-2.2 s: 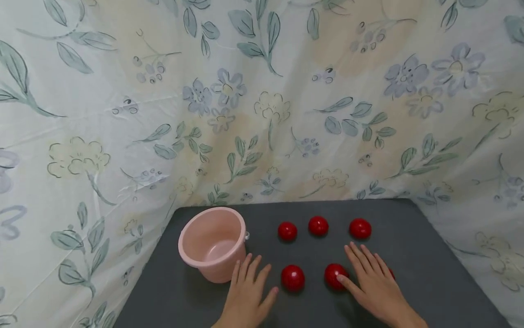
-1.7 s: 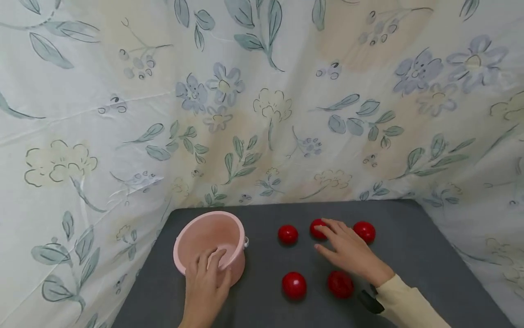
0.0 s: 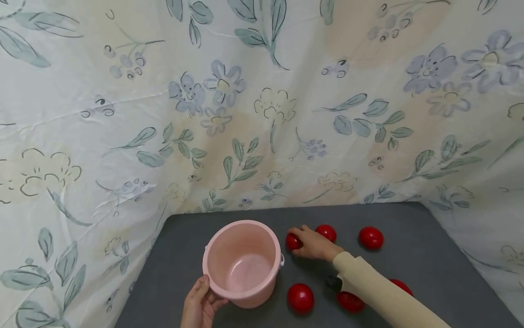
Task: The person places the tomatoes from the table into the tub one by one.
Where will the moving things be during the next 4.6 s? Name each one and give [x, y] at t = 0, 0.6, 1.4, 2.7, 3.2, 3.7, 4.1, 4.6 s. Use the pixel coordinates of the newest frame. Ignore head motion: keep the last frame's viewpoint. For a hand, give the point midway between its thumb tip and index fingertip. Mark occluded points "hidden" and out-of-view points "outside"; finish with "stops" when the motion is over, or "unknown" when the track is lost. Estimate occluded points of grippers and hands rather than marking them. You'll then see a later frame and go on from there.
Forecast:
red tomato: [294, 241] [299, 214] [311, 180] [243, 213] [234, 260] [239, 264] [239, 267] [241, 268]
left hand: [211, 276] [216, 276] [216, 277] [211, 268] [209, 270] [208, 268] [209, 266] [210, 264]
right hand: [292, 243] [299, 215] [312, 182] [241, 217] [234, 268] [239, 274] stops

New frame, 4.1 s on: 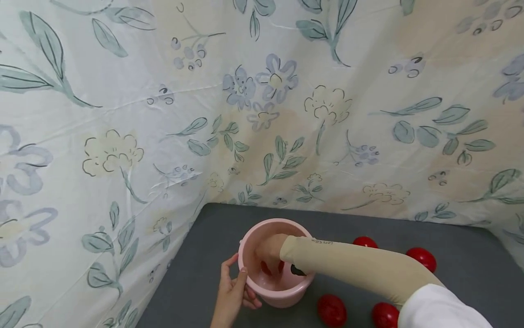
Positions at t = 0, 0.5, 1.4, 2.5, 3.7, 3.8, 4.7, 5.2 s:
right hand: [273, 276] [272, 277] [252, 239] [354, 201] [357, 236] [357, 241] [358, 250] [359, 246]

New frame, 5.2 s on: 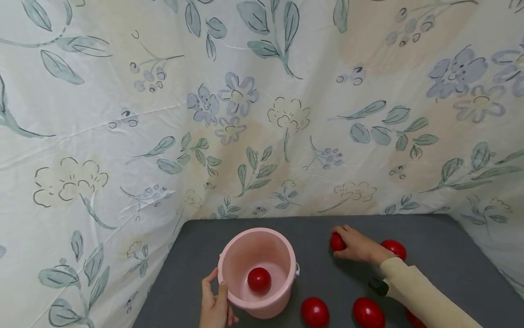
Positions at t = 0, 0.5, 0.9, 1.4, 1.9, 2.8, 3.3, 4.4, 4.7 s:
red tomato: [338, 241] [344, 223] [349, 201] [336, 198] [299, 204] [253, 213] [242, 244] [238, 274] [239, 277]
right hand: [335, 246] [338, 226] [343, 205] [330, 202] [294, 208] [249, 221] [242, 255] [243, 287] [241, 284]

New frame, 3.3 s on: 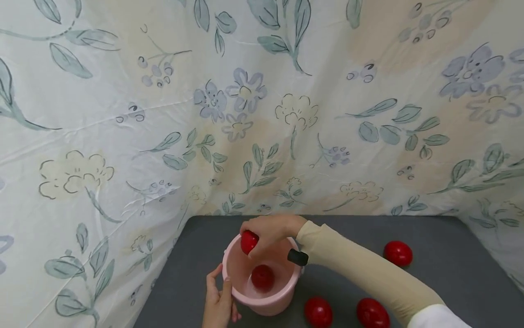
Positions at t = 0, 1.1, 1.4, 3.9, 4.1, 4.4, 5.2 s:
red tomato: [250, 241] [245, 271] [246, 273] [259, 279] stops
right hand: [249, 252] [249, 284] [247, 281] unknown

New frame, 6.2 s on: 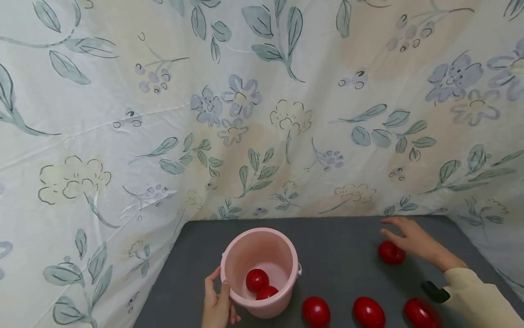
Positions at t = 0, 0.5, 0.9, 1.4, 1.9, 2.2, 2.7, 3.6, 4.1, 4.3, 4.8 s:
red tomato: [391, 252] [388, 251] [388, 251] [387, 248] [379, 226] [384, 204] [371, 207] [305, 210] [283, 224] [279, 236] [272, 264]
right hand: [384, 228] [382, 247] [385, 252] [384, 250] [375, 226] [379, 206] [366, 207] [299, 213] [279, 229] [274, 241] [267, 271]

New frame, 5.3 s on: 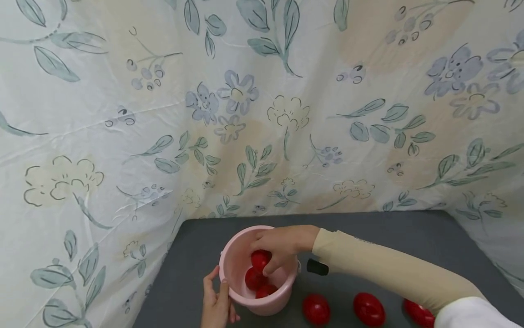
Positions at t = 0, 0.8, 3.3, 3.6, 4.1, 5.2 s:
red tomato: [262, 260] [250, 285] [262, 272] stops
right hand: [259, 272] [252, 299] [239, 291] [241, 268] [317, 229] [422, 261]

